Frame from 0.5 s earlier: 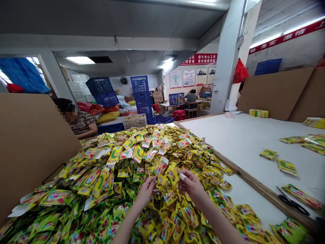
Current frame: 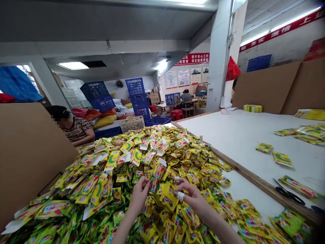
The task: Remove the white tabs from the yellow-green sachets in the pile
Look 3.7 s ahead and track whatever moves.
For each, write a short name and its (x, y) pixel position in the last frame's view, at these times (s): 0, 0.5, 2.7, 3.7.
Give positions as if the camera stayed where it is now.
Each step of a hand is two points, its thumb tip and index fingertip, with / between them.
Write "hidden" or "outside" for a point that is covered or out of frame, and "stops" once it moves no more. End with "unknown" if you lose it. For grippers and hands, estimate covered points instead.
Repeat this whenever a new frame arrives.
bunch of yellow and green sachets: (172, 190) (176, 203) hidden hidden
left hand: (153, 181)/(152, 186) (178, 212)/(175, 203) (181, 234)/(180, 225) (191, 214)/(190, 219)
right hand: (175, 193)/(176, 194) (180, 209)/(178, 202) unknown

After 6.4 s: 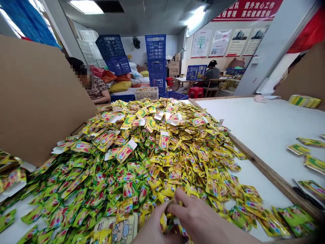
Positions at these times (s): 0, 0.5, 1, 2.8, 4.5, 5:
small yellow carton: (170, 220) (181, 234) hidden (249, 164) (249, 164) (267, 151)
small yellow carton: (126, 150) (126, 150) (126, 150) (151, 175) (322, 156) (322, 156)
left hand: (179, 238)/(177, 202) outside/(192, 212) (132, 189)/(133, 179) (149, 174)/(147, 172) (167, 144)/(160, 138) (141, 168)/(143, 163)
right hand: (185, 214)/(170, 217) (189, 235)/outside unknown

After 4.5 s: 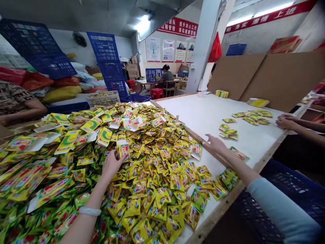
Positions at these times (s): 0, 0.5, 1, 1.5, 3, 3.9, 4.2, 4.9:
small yellow carton: (196, 149) (205, 136) (215, 139) (224, 142) stops
small yellow carton: (122, 149) (119, 153) (119, 153) (119, 153) (119, 153) (118, 151) (131, 189) outside
bunch of yellow and green sachets: hidden hidden hidden hidden (134, 189) (161, 166) (147, 160) (147, 235)
left hand: (126, 154)/(119, 150) (88, 200)/(93, 190) (104, 206)/(104, 192) (103, 208)/(106, 193) (129, 196)/(134, 195) (121, 157)/(118, 155) (138, 191)/(140, 185) outside/(157, 223)
right hand: (205, 142)/(206, 136) (213, 137)/(211, 138) (213, 129)/(213, 126) (182, 160)/(183, 160) (149, 186)/(146, 191) (156, 169)/(160, 169) (143, 166)/(144, 163) (166, 232)/(150, 243)

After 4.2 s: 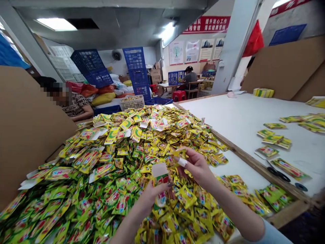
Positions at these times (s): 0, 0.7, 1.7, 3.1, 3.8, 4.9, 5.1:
small yellow carton: (160, 183) (176, 238) hidden hidden hidden hidden hidden
small yellow carton: hidden hidden hidden (188, 171) (176, 221) (251, 153) (261, 145)
bunch of yellow and green sachets: (179, 157) (179, 226) hidden hidden hidden hidden hidden
bunch of yellow and green sachets: hidden hidden (233, 193) (217, 165) (183, 202) hidden hidden
left hand: (170, 184)/(169, 180) outside/(186, 220) (211, 176)/(217, 177) (187, 179)/(192, 172) (189, 234)/(183, 209) (159, 215)/(156, 195) (134, 218)/(134, 201)
right hand: (177, 162)/(176, 160) (197, 230)/(183, 234) (240, 204)/(241, 201) (221, 166)/(217, 162) (197, 203)/(182, 206) unknown

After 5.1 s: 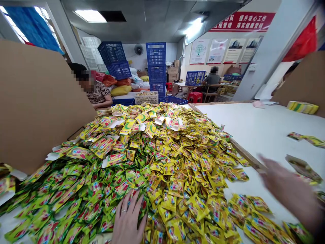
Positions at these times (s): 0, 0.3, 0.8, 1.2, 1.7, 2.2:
small yellow carton: (303, 168) (307, 162) stops
bunch of yellow and green sachets: hidden hidden (169, 200) (159, 198) (178, 203) hidden
left hand: (141, 211)/(143, 195) (137, 208)/(144, 201) (141, 213)/(139, 208) (157, 202)/(160, 189) (177, 213)/(174, 175) (154, 134)/(158, 135)
right hand: (262, 170)/(256, 157) (178, 210)/(162, 203) (170, 195)/(171, 203) (167, 209)/(162, 214) (182, 209)/(172, 194) unknown

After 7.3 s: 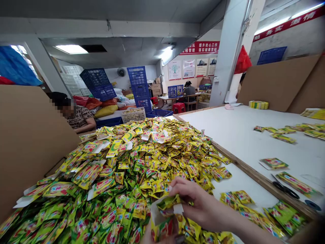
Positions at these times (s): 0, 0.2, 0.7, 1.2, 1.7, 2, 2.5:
small yellow carton: hidden hidden (175, 236) (231, 166) (261, 152) stops
bunch of yellow and green sachets: (169, 203) (170, 213) hidden hidden hidden hidden hidden
bunch of yellow and green sachets: hidden hidden hidden hidden (172, 190) (150, 204) (192, 197)
right hand: (179, 206)/(169, 205) (186, 215)/(171, 219) (196, 239)/outside (244, 172)/(239, 168) (181, 192)/(176, 184) (152, 212)/(148, 198) (188, 202)/(185, 198)

